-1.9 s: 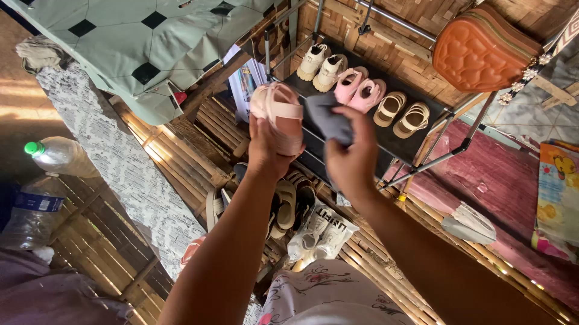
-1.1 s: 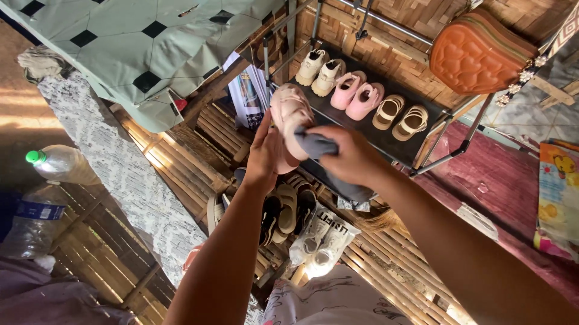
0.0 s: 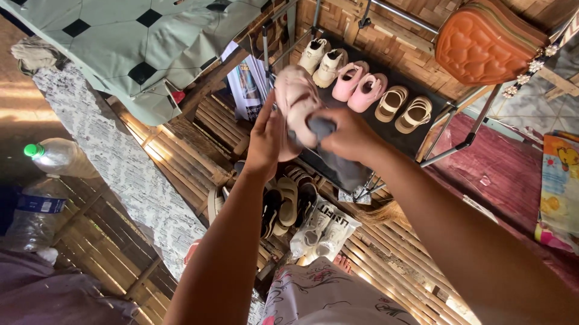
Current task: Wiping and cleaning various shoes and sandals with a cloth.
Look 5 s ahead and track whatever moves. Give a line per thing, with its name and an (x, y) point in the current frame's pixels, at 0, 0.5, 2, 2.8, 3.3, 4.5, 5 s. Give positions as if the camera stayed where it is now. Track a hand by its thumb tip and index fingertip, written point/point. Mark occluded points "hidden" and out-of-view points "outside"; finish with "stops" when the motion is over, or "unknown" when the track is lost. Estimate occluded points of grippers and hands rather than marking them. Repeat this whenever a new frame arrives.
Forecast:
pale pink strappy sandal: (295, 110) (297, 111) (277, 121) (275, 117) (277, 126) (294, 133) (302, 140)
gray cloth: (333, 149) (318, 151) (314, 161) (297, 138) (324, 161) (321, 133) (338, 158)
left hand: (277, 115)/(276, 95) (273, 111)/(281, 104) (262, 124)/(264, 107) (289, 105)/(262, 103) (269, 102)/(267, 108) (290, 109)/(285, 116) (294, 155)/(293, 120)
right hand: (320, 148)/(306, 130) (315, 146)/(308, 121) (284, 128)/(283, 115) (286, 152)/(286, 129) (292, 149)/(294, 131) (319, 143)/(312, 125) (329, 142)/(329, 128)

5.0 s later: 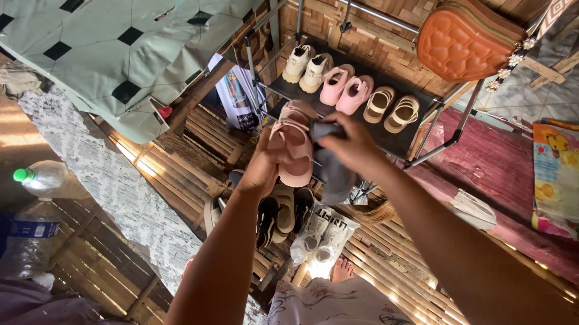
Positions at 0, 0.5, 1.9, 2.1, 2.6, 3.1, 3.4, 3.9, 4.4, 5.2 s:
pale pink strappy sandal: (294, 143) (294, 120) (302, 111) (315, 116) (303, 132) (306, 137) (304, 158) (311, 153) (308, 127) (313, 153)
gray cloth: (331, 158) (326, 141) (323, 137) (350, 168) (325, 118) (342, 162) (319, 145) (328, 142) (345, 136) (360, 158)
left hand: (287, 158)/(284, 124) (286, 124)/(286, 119) (298, 126)/(306, 137) (303, 126)/(296, 144) (295, 122)/(296, 135) (287, 124)/(300, 128) (293, 140)/(301, 144) (307, 138)/(306, 135) (293, 112)/(300, 114) (293, 136)/(302, 137)
right hand: (320, 143)/(320, 129) (315, 135)/(328, 112) (318, 149)/(313, 129) (328, 150)/(322, 144) (315, 123)/(323, 104) (323, 154)/(312, 140) (316, 154)/(316, 134) (325, 132)/(344, 134) (323, 116)/(326, 106) (351, 144)/(344, 118)

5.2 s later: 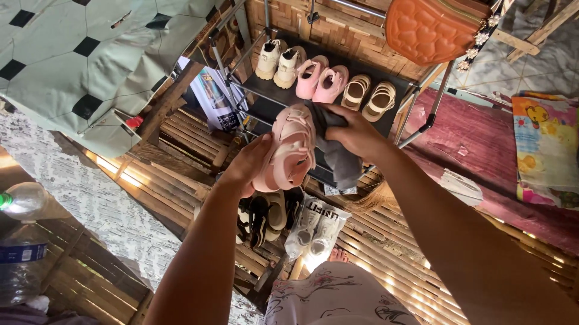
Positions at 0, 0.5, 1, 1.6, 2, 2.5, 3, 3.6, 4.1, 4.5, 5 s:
pale pink strappy sandal: (289, 149) (287, 157) (259, 142) (252, 124) (245, 129) (259, 124) (270, 128) (277, 119) (272, 136) (271, 141) (276, 122)
gray cloth: (337, 149) (342, 159) (332, 155) (269, 146) (305, 180) (282, 161) (298, 162) (315, 163) (319, 122) (343, 142) (318, 120)
left hand: (267, 134)/(277, 134) (267, 130)/(284, 141) (239, 134)/(260, 146) (241, 129)/(259, 117) (225, 125)/(227, 126) (237, 114)/(246, 111) (254, 121)/(258, 115) (255, 112)/(263, 109) (244, 120)/(253, 125) (242, 124)/(249, 132) (241, 111)/(260, 123)
right hand: (326, 135)/(317, 110) (322, 145)/(313, 130) (321, 138)/(317, 129) (271, 154)/(265, 128) (300, 169)/(278, 167) (286, 174)/(265, 142) (285, 163)/(282, 135) (315, 146)/(293, 129) (311, 107)/(306, 82) (330, 98)/(331, 93) (332, 90)/(326, 91)

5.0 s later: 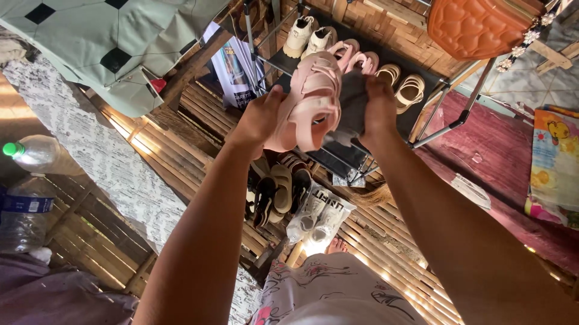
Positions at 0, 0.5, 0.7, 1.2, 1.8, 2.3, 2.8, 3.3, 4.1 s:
pale pink strappy sandal: (309, 103) (311, 122) (312, 122) (274, 108) (267, 110) (267, 103) (280, 108) (260, 89) (276, 92)
gray cloth: (350, 107) (353, 89) (354, 88) (302, 105) (291, 93) (304, 148) (309, 173) (286, 102) (303, 156)
left hand: (276, 87)/(292, 102) (293, 97)/(300, 113) (316, 140)/(308, 107) (267, 111)/(278, 108) (276, 115)/(284, 106) (271, 110)/(267, 116) (264, 100)/(293, 97) (257, 99)/(287, 94) (251, 90)/(282, 90)
right hand: (371, 77)/(363, 77) (339, 66)/(348, 67) (347, 59)/(354, 62) (295, 98)/(302, 72) (285, 106)/(284, 76) (294, 117)/(309, 94) (307, 120)/(296, 124) (292, 114)/(294, 80) (281, 154)/(292, 110)

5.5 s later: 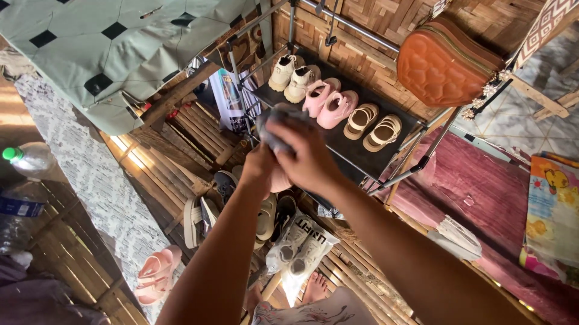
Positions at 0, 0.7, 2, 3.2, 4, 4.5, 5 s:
pale pink strappy sandal: (279, 176) (283, 180) (313, 154) (329, 159) (341, 159) stops
gray cloth: (276, 128) (304, 127) (327, 167) (339, 160) (354, 156) stops
left hand: (263, 139)/(280, 145) (267, 163)/(285, 178) (295, 175)/(294, 171) (297, 173)/(296, 164) (316, 149)/(319, 137) (315, 148)/(319, 137) (311, 146)/(313, 131)
right hand: (279, 148)/(271, 125) (288, 125)/(290, 124) (317, 166)/(325, 156) (331, 167)/(338, 151) (342, 164)/(354, 152) (346, 162)/(355, 150) (341, 165)/(353, 147)

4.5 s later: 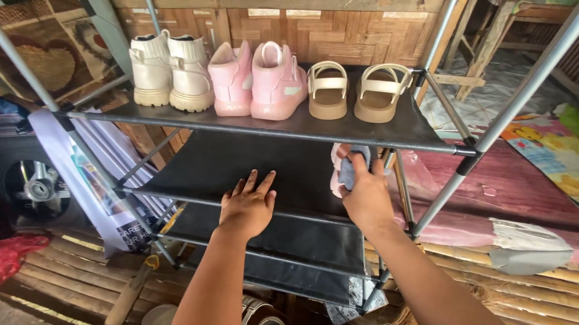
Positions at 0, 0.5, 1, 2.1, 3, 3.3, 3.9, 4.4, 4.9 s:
pale pink strappy sandal: (342, 167) (346, 168) (346, 165) (351, 158) (407, 190) stops
gray cloth: (354, 166) (349, 168) (354, 170) (340, 173) outside outside outside outside (316, 296)
left hand: (272, 191)/(271, 172) (263, 191)/(257, 165) (257, 186)/(251, 168) (237, 212)/(264, 188) outside outside outside outside (229, 293)/(237, 272)
right hand: (342, 190)/(349, 156) (336, 200)/(342, 153) (338, 192)/(354, 144) (339, 196)/(345, 151) outside outside outside outside/(159, 302) (277, 276)/(283, 264)

